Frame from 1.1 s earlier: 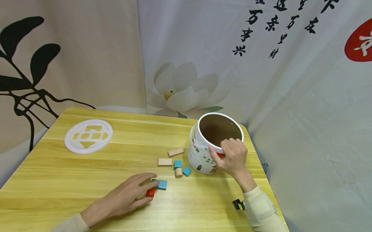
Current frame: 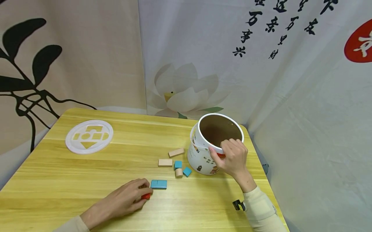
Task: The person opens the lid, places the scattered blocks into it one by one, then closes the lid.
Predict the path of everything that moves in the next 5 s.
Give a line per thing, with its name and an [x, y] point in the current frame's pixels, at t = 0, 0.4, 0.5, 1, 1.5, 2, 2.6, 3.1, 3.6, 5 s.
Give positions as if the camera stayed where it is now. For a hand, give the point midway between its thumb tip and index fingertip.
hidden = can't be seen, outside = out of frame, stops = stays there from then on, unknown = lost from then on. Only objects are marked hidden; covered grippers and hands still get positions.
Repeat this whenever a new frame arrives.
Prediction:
red cylinder block: [146, 196] [147, 187] [147, 184] [156, 169] [174, 154] [196, 137] [217, 126] hidden hidden hidden
left hand: [148, 197] [148, 188] [148, 185] [157, 170] [175, 156] [198, 140] [217, 130] [223, 128] [222, 130] [180, 157]

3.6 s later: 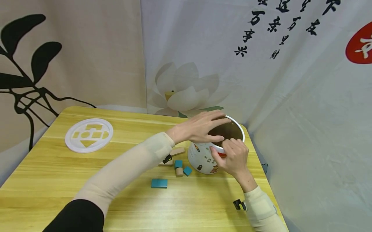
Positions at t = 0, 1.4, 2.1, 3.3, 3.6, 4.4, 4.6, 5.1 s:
small blue block: [178, 164] [178, 164] [178, 164] [177, 167] [178, 166] [184, 151] [186, 145] [200, 129]
left hand: [224, 129] [181, 156] [179, 166] [177, 168] [178, 167] [185, 152] [187, 146] [201, 131]

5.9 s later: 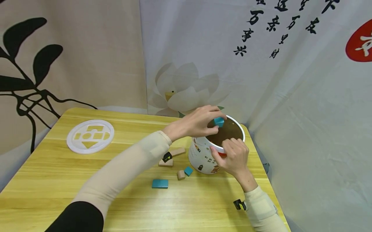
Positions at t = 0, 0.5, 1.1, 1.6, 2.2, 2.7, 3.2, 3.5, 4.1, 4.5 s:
small blue block: [219, 122] [214, 142] hidden hidden hidden hidden hidden hidden hidden hidden
natural wood cylinder block: [181, 175] [181, 175] [181, 175] [181, 175] [181, 175] [181, 175] [181, 175] [182, 175] [180, 175] [180, 167]
left hand: [219, 123] [224, 126] [219, 127] [194, 131] [181, 156] [185, 173] [184, 176] [181, 177] [179, 176] [180, 168]

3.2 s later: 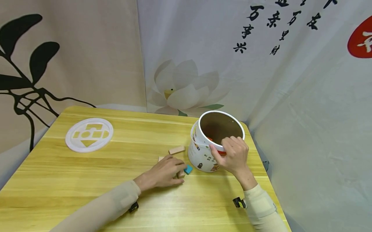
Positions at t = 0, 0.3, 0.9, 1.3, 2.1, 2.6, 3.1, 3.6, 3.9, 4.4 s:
natural wood cylinder block: [181, 174] [181, 174] [179, 174] [179, 166] [180, 141] [192, 126] [211, 119] [219, 123] hidden hidden
left hand: [183, 174] [181, 176] [178, 175] [179, 167] [180, 143] [193, 127] [211, 120] [221, 122] [224, 122] [223, 128]

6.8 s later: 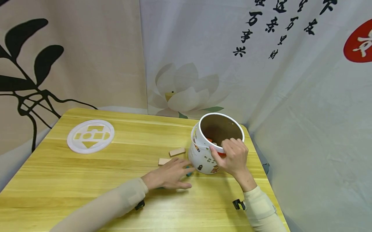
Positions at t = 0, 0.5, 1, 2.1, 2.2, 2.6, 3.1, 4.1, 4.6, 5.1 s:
small blue square block: [188, 173] [187, 172] [184, 178] [187, 165] [188, 163] [194, 150] [205, 132] [224, 128] hidden hidden
left hand: [191, 177] [187, 179] [183, 180] [187, 168] [189, 164] [194, 151] [205, 134] [224, 129] [228, 127] [224, 128]

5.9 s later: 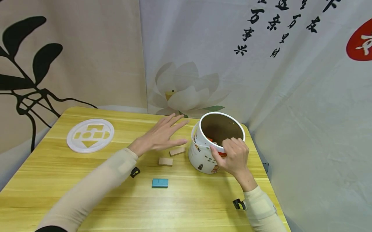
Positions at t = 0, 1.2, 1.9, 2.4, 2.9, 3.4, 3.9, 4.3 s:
long natural wood rectangular block: [177, 151] [180, 151] [180, 151] [178, 142] [177, 126] [185, 116] [210, 114] [224, 120]
left hand: [185, 131] [179, 154] [178, 152] [176, 143] [174, 127] [182, 118] [206, 116] [220, 122]

